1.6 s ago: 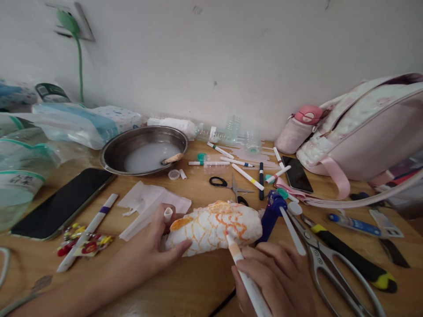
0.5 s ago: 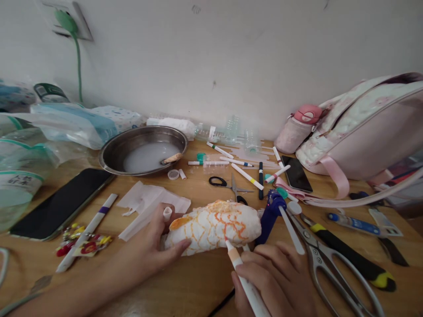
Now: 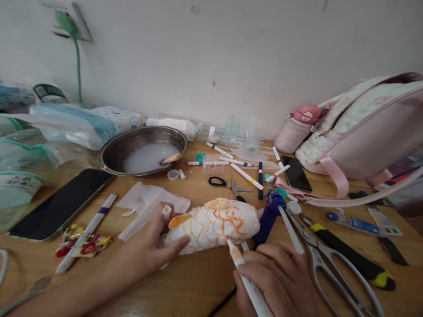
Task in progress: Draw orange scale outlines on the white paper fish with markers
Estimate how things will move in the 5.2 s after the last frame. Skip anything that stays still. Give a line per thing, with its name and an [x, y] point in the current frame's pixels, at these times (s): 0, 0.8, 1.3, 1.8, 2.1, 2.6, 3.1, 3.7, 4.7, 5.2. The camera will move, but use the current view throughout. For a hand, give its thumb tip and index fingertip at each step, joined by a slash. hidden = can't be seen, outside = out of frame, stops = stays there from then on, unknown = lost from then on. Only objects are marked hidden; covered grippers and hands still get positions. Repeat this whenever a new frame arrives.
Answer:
white marker with orange band: [247, 278] [253, 278] [248, 277] [245, 276] [244, 275] [245, 274] [244, 276] [245, 277] [248, 277] [257, 279]
right hand: [247, 260]/[241, 272] [254, 262]/[247, 276] [249, 258]/[243, 274] [242, 262]/[238, 271] [240, 258]/[236, 264] [241, 258]/[236, 263] [240, 262]/[235, 268] [241, 262]/[237, 268] [244, 260]/[240, 265] [255, 269]/[248, 275]

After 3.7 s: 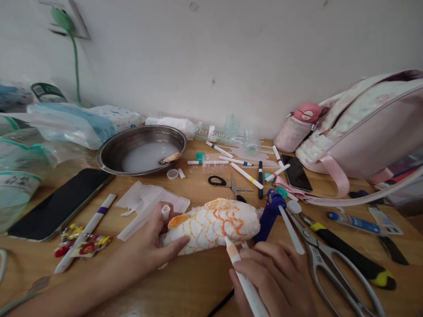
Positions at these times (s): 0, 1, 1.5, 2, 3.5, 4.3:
white paper fish with orange scales: [212, 225] [211, 224] [210, 223] [209, 238] stops
white marker with orange band: [245, 277] [248, 277] [256, 279] [255, 281] [262, 279] [258, 277]
white marker cap: [165, 211] [165, 210] [164, 209] [172, 221] stops
left hand: [186, 232]/[174, 225] [186, 230]/[174, 223] [186, 227]/[173, 222] [196, 233]/[185, 234] [193, 241]/[182, 234] [197, 238]/[187, 229]
right hand: [240, 263]/[236, 268] [244, 260]/[240, 265] [255, 269]/[248, 276] [253, 278]/[249, 284] [261, 271]/[256, 278] [258, 269]/[253, 275]

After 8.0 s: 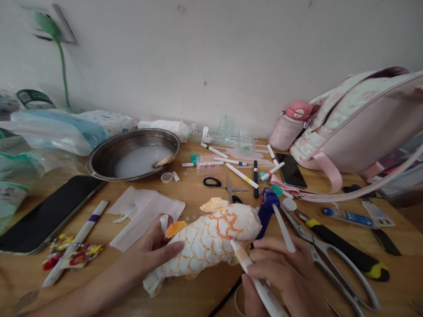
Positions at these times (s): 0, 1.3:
left hand: [193, 241]/[179, 234] [187, 234]/[184, 237]

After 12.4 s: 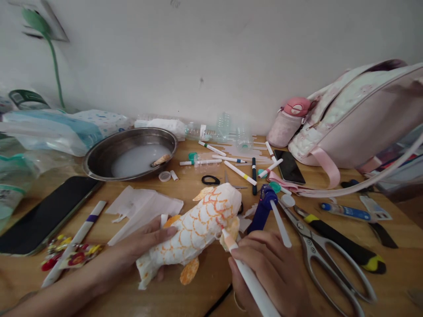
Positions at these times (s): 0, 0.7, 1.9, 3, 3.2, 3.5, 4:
white paper fish with orange scales: [194, 229] [196, 232] [200, 242] [199, 239] stops
left hand: [179, 227]/[178, 236] [183, 228]/[182, 237] [190, 244]/[181, 241] [187, 249]/[174, 239] [187, 250]/[177, 237] [187, 238]/[180, 239] [187, 241]/[180, 241]
right hand: [239, 252]/[232, 257] [243, 258]/[238, 262] [233, 269]/[232, 267] [239, 263]/[234, 267] [238, 262]/[233, 268] [238, 259]/[232, 265] [222, 274]/[227, 254]

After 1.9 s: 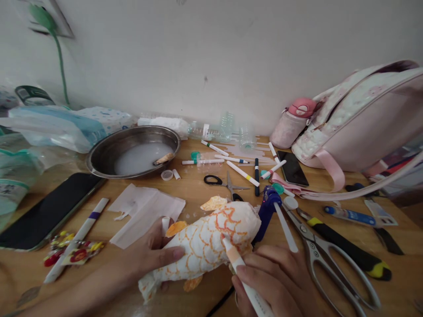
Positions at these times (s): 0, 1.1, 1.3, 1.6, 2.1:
white marker with orange band: [246, 278] [246, 282] [246, 282] [252, 280] [253, 283]
right hand: [237, 273]/[235, 270] [243, 267]/[237, 270] [241, 266]/[236, 271] [241, 262]/[235, 269] [225, 277]/[230, 257]

